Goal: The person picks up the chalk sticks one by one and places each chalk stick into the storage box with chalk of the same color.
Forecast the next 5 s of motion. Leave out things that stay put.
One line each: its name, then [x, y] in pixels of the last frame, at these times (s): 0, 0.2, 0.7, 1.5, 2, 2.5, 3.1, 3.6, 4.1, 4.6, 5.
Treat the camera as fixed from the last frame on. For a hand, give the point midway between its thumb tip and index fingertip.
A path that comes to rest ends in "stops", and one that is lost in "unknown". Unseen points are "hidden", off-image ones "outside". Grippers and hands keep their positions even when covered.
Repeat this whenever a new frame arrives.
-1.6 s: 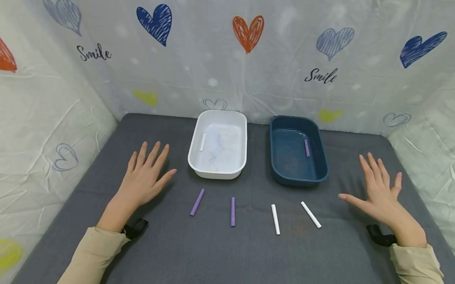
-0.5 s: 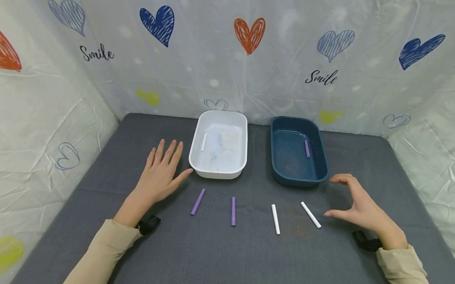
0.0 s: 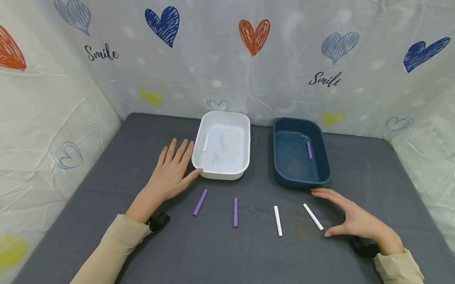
white chalk stick: [314, 217] [314, 217] [314, 217] [312, 214] [310, 212] [305, 206] [295, 198] [285, 184] [270, 169] [254, 152] [243, 145]
right hand: [301, 209] [299, 212] [297, 211] [293, 212] [291, 211] [287, 205] [279, 198] [269, 184] [254, 169] [239, 153] [228, 144]

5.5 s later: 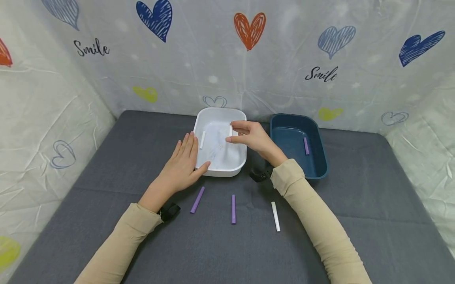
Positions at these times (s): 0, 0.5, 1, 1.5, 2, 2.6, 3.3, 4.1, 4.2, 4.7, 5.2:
white chalk stick: [230, 132] [221, 120] [221, 119] [220, 127] [219, 137] [220, 141] stops
right hand: [216, 131] [206, 119] [207, 118] [205, 127] [203, 138] [203, 142] [203, 143] [199, 135] [199, 133] [202, 130] [215, 133]

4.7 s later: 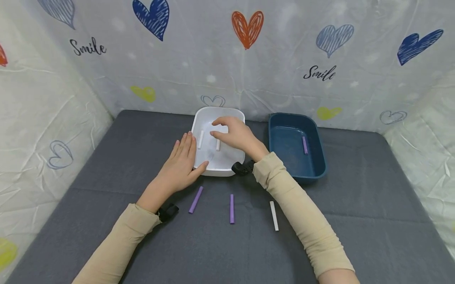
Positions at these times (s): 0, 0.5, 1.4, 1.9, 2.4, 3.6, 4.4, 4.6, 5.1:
white chalk stick: [274, 216] [274, 216] [274, 216] [274, 216] [274, 216] [275, 213] [268, 200] [268, 193] [264, 176]
right hand: [200, 129] [213, 132] [242, 173] [254, 198] [254, 213] [254, 210] [250, 197] [250, 191] [246, 175]

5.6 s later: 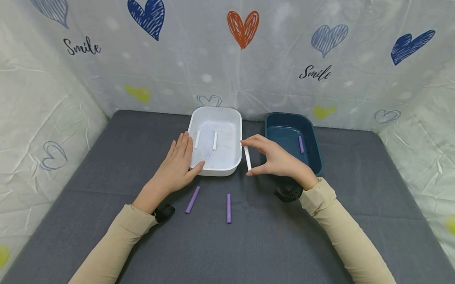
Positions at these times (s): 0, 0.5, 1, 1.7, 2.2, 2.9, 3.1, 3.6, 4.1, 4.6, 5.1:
white chalk stick: [248, 159] [239, 148] [236, 139] hidden hidden hidden hidden hidden hidden [233, 141] [233, 141]
right hand: [229, 157] [223, 147] [218, 140] [216, 140] [216, 141] [217, 142] [217, 142] [214, 140] [214, 141] [220, 143] [247, 141]

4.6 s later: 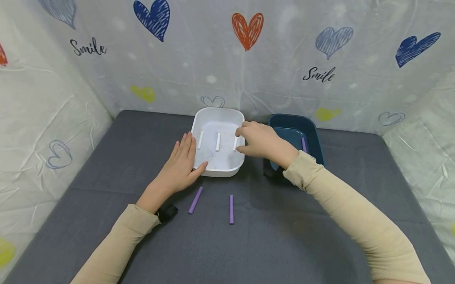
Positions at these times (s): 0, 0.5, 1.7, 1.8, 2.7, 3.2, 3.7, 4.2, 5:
right hand: [223, 143] [250, 142] [303, 163] [303, 165] [295, 164] stops

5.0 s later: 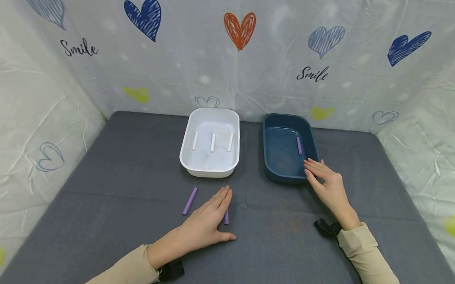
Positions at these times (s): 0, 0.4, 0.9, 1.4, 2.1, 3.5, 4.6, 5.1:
purple chalk stick: [227, 211] [226, 210] [228, 210] [234, 208] [244, 191] [264, 155] [281, 135] [288, 135]
left hand: [221, 211] [217, 209] [219, 208] [225, 205] [234, 189] [255, 155] [270, 135] [276, 135]

